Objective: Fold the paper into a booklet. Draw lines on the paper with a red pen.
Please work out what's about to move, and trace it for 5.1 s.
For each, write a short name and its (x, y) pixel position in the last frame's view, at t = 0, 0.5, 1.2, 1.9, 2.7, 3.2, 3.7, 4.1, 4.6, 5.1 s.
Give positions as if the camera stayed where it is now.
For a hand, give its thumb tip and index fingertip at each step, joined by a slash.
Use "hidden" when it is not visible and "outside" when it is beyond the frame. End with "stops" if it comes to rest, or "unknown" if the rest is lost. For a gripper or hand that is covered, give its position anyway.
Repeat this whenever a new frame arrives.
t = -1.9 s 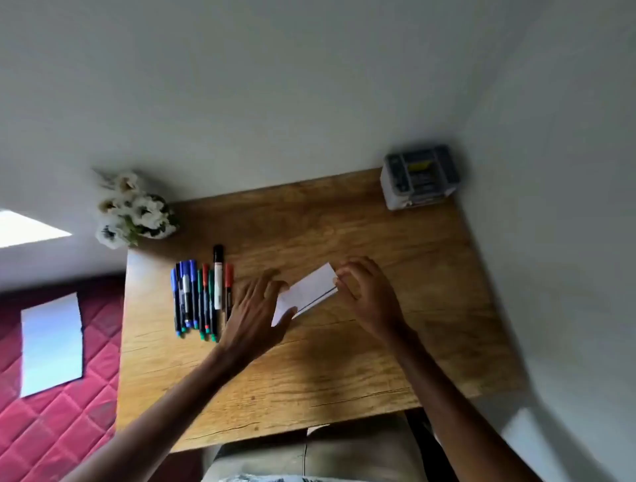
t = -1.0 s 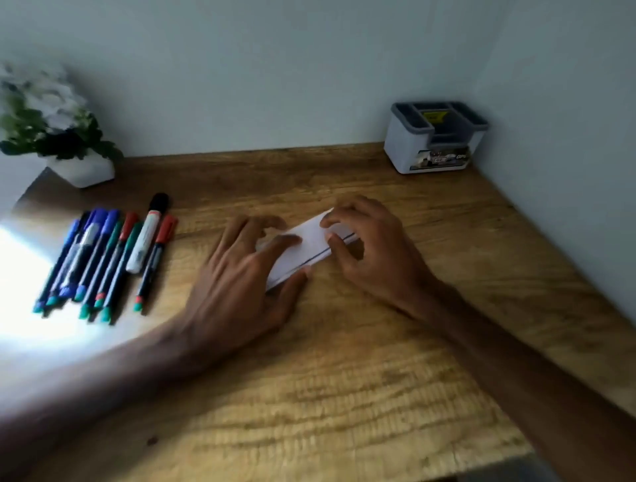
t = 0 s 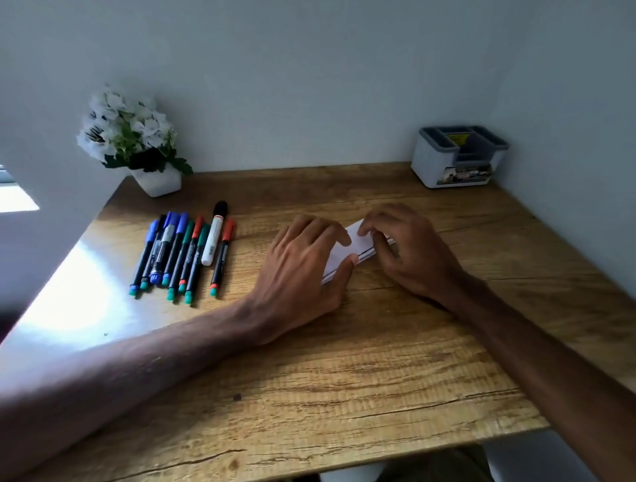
folded white paper: (352, 248) (345, 253) (312, 246) (312, 246) (312, 246) (343, 262) stops
red pen with black barrel: (222, 258) (222, 258) (222, 258) (222, 258) (294, 195) (354, 230) (347, 228) (337, 228) (337, 244) (340, 245)
red pen cap: (229, 231) (229, 231) (229, 231) (229, 231) (283, 234) (319, 236) (306, 233) (305, 239) (313, 245) (317, 246)
left hand: (354, 259)/(344, 242) (355, 261)/(346, 242) (267, 268)/(256, 278) (282, 282)/(251, 305) (282, 273)/(276, 278) (324, 276)/(322, 269) (305, 240)/(303, 210) (300, 240)/(304, 221) (307, 247)/(314, 232) (306, 244)/(311, 234)
right hand: (375, 237)/(363, 234) (365, 241)/(357, 239) (271, 263)/(269, 257) (239, 249)/(221, 236) (291, 203)/(288, 190) (337, 229)/(339, 226) (334, 237)/(330, 223) (342, 230)/(337, 215) (320, 247)/(309, 232) (319, 248)/(313, 233)

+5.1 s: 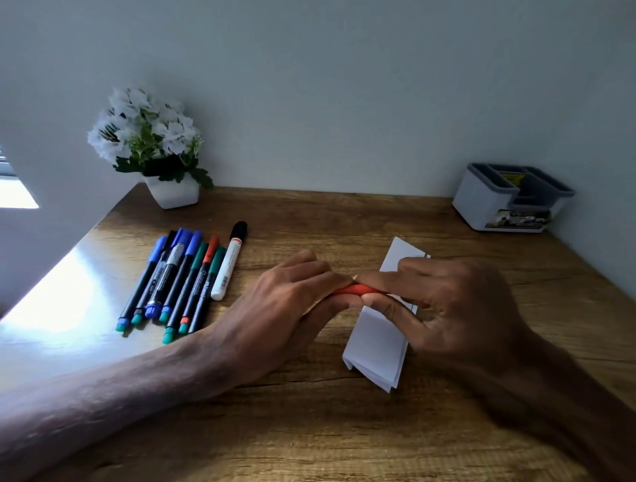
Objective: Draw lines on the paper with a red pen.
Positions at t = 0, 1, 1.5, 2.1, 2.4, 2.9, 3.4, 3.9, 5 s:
folded white paper: (389, 315) (389, 315) (389, 315) (389, 315) (389, 315) (386, 317) (383, 314) (380, 299) (373, 304)
red pen with black barrel: (388, 295) (410, 231) (400, 234) (401, 229) (432, 236) (423, 283) (424, 282) (439, 318) (430, 311)
red pen cap: (355, 290) (334, 272) (334, 265) (342, 258) (330, 267) (327, 304) (333, 303) (327, 309) hidden
left hand: (348, 292)/(350, 276) (340, 282)/(344, 262) (335, 271)/(340, 267) (338, 269)/(341, 253) (335, 273)/(342, 247) (362, 331)/(356, 311) (354, 352)/(370, 305) (362, 357)/(362, 312) (353, 361)/(371, 295)
right hand: (366, 299)/(355, 277) (439, 216)/(430, 204) (426, 226)/(416, 212) (434, 212)/(422, 207) (445, 212)/(430, 203) (377, 279)/(376, 274) (385, 265)/(373, 255) (386, 325)/(382, 324) (378, 342)/(377, 343)

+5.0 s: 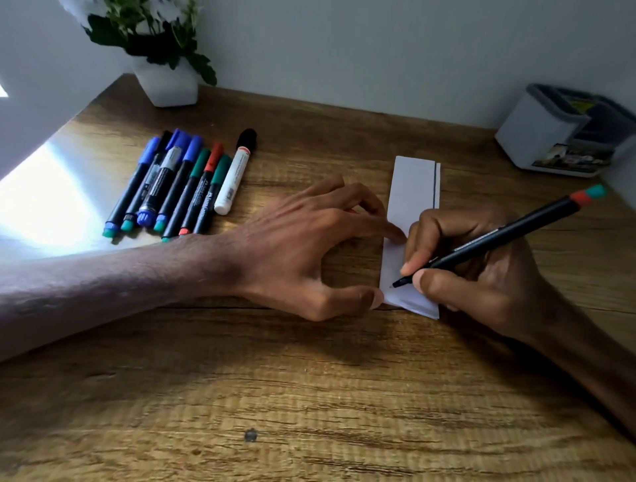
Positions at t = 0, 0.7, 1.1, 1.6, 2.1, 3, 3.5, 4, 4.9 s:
red pen with black barrel: (497, 238) (490, 247) (491, 249) (489, 245) (491, 242) (487, 232) (493, 246) (493, 240) (523, 212)
left hand: (378, 292)/(403, 223) (381, 293)/(401, 222) (383, 291)/(402, 220) (382, 291)/(405, 222) (383, 291)/(405, 222) (381, 290)/(403, 222) (383, 290)/(403, 219) (383, 291)/(401, 220) (343, 206)/(380, 188)
right hand: (414, 272)/(409, 275) (404, 284)/(402, 286) (403, 287)/(404, 288) (402, 276)/(399, 280) (403, 272)/(399, 274) (397, 264)/(399, 267) (400, 278)/(400, 281) (399, 270)/(399, 274) (443, 208)/(431, 201)

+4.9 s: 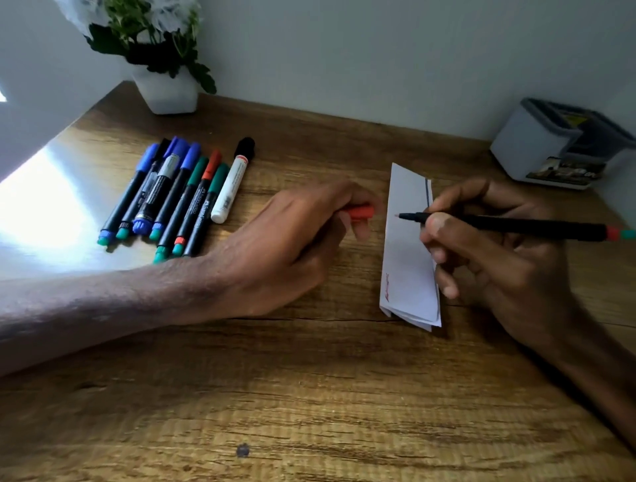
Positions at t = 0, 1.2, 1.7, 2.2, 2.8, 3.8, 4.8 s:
red pen with black barrel: (517, 226) (512, 213) (513, 215) (485, 226) (482, 195) (631, 79) (592, 108)
red pen cap: (357, 212) (357, 204) (366, 210) (381, 224) (429, 195) outside (611, 90)
left hand: (341, 216)/(377, 199) (366, 212)/(389, 188) (376, 217)/(398, 190) (387, 232)/(408, 202) (428, 207)/(439, 199) (428, 162)/(434, 155) (427, 178)/(448, 166)
right hand: (439, 220)/(427, 213) (464, 199)/(459, 206) (452, 209)/(458, 212) (437, 223)/(431, 219) (511, 183)/(484, 178) outside (527, 123)/(535, 100)

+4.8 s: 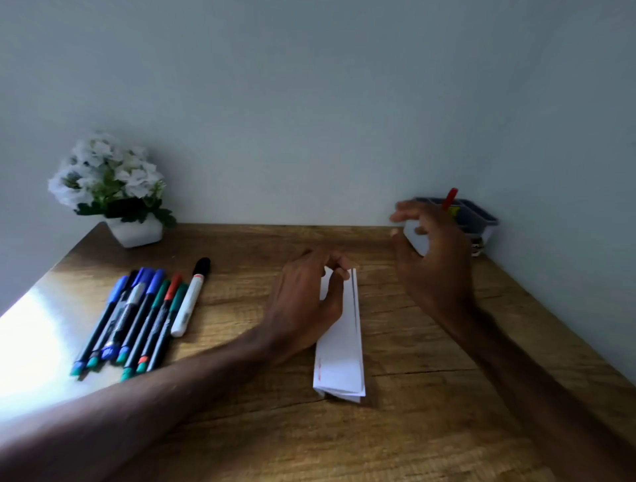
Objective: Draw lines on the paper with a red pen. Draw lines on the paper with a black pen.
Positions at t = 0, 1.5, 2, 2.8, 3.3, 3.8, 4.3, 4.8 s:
white marker with black tip: (190, 298) (294, 296) (327, 301) (342, 303) (359, 272) (379, 303) (364, 328) (362, 328)
black marker cap: (202, 266) (268, 253) (297, 296) (285, 294) (266, 293) (284, 305) (293, 314) (301, 325)
left hand: (339, 275)/(350, 266) (280, 273)/(282, 253) (299, 298)/(305, 286) (301, 295)/(308, 280) (292, 281)/(283, 308) (319, 375)/(302, 311) (311, 374)/(311, 312) (328, 398)/(321, 319)
right hand: (395, 231)/(395, 216) (305, 278)/(295, 289) (308, 309)/(298, 289) (301, 306)/(307, 284) (347, 280)/(331, 254) (343, 296)/(333, 286) (330, 328)/(326, 325) (339, 348)/(328, 339)

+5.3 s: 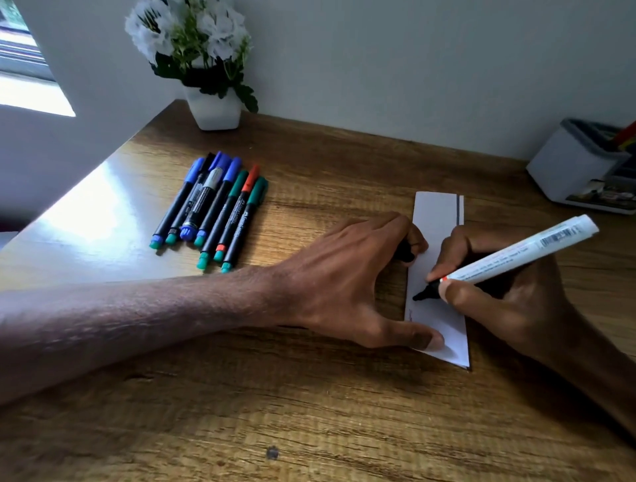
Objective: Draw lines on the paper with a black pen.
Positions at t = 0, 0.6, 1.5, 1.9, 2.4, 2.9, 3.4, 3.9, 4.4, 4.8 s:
white marker with black tip: (507, 260) (502, 263) (497, 254) (497, 252) (498, 246) (540, 223) (537, 217) (532, 233) (495, 227) (496, 234)
black marker cap: (403, 251) (402, 248) (400, 248) (400, 248) (399, 249) (398, 228) (377, 213) (401, 226) (405, 221) (407, 230)
left hand: (440, 341)/(426, 247) (436, 342)/(421, 250) (436, 340)/(418, 250) (438, 340)/(420, 250) (440, 340)/(419, 256) (447, 289)/(420, 232) (403, 208)/(398, 229) (392, 232)/(428, 229) (413, 241)/(428, 209) (413, 239)/(421, 249)
right hand: (437, 281)/(433, 283) (436, 290)/(434, 289) (429, 275)/(428, 278) (429, 270)/(428, 274) (431, 264)/(429, 266) (471, 232)/(462, 234) (510, 203)/(480, 194) (496, 224)/(477, 220) (480, 220)/(465, 222) (477, 237)/(458, 226)

